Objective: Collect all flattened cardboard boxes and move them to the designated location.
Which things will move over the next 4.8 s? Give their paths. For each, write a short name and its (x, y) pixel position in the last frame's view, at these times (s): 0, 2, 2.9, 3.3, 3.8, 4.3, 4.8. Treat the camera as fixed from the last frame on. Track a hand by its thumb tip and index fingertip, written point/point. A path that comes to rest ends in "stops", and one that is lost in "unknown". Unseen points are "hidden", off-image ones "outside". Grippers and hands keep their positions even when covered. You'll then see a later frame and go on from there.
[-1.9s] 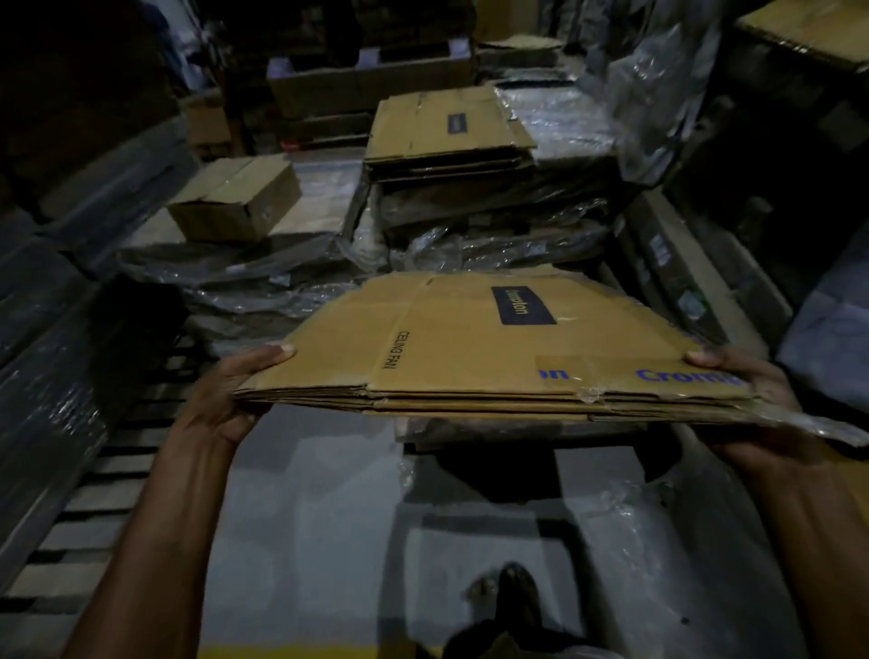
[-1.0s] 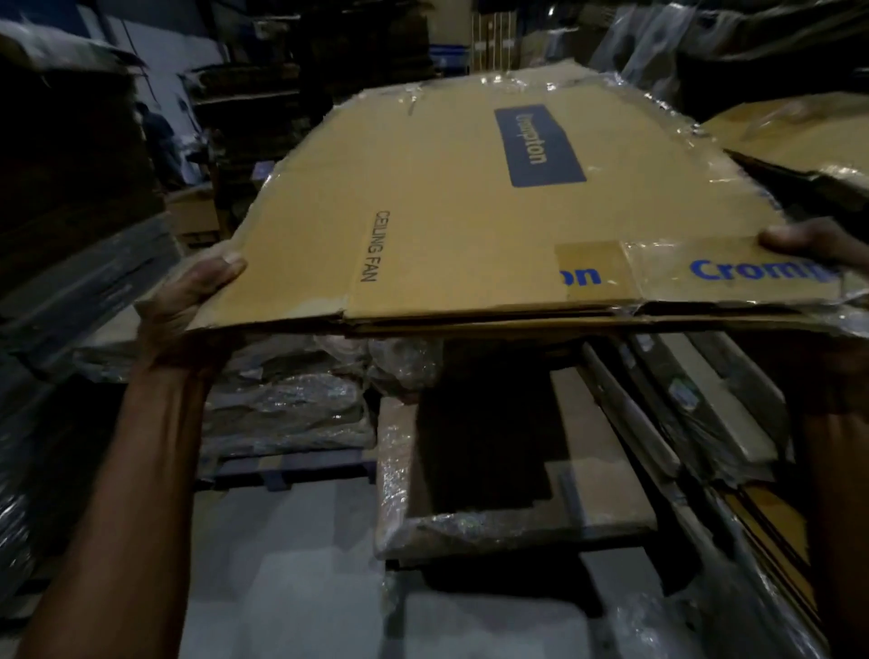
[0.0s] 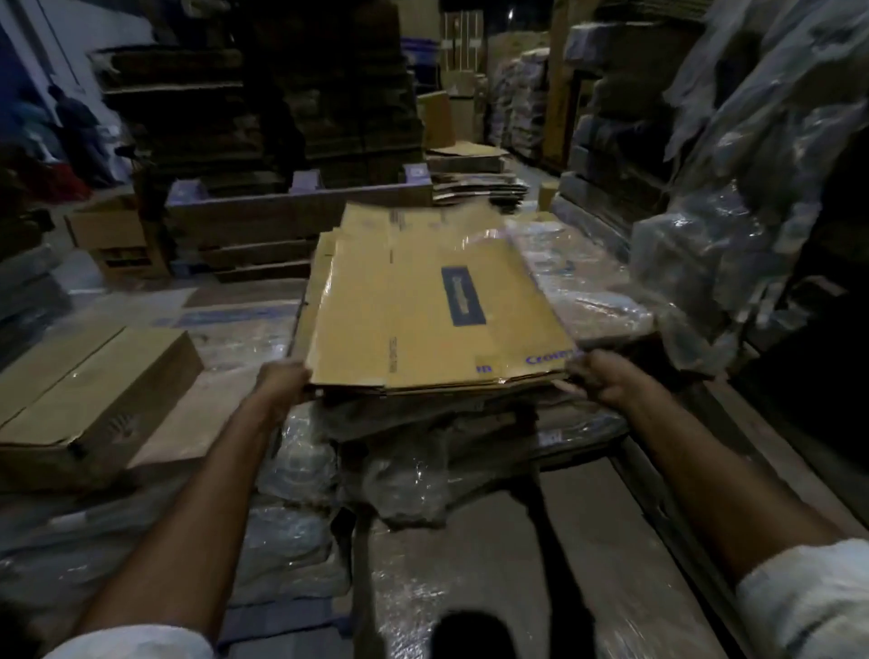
left hand: (312, 373)/(315, 366) outside unknown
right hand: (569, 366)/(560, 349) outside unknown

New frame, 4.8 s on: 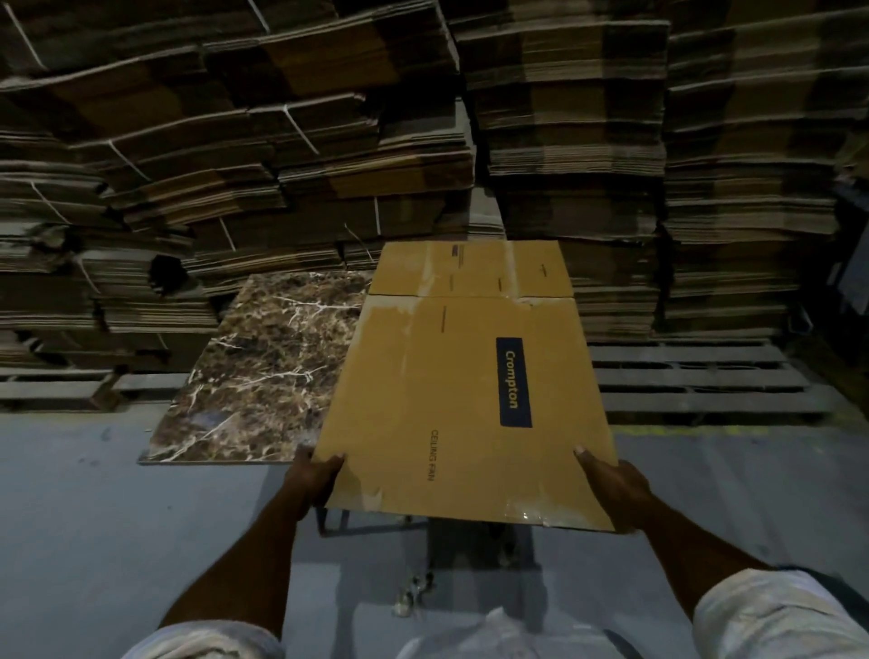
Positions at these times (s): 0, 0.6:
bundle of flattened Crompton cardboard boxes: (470, 374) (479, 323)
left hand: (344, 456)/(321, 463) (293, 375)/(291, 390)
right hand: (574, 445)/(599, 475) (670, 370)/(659, 381)

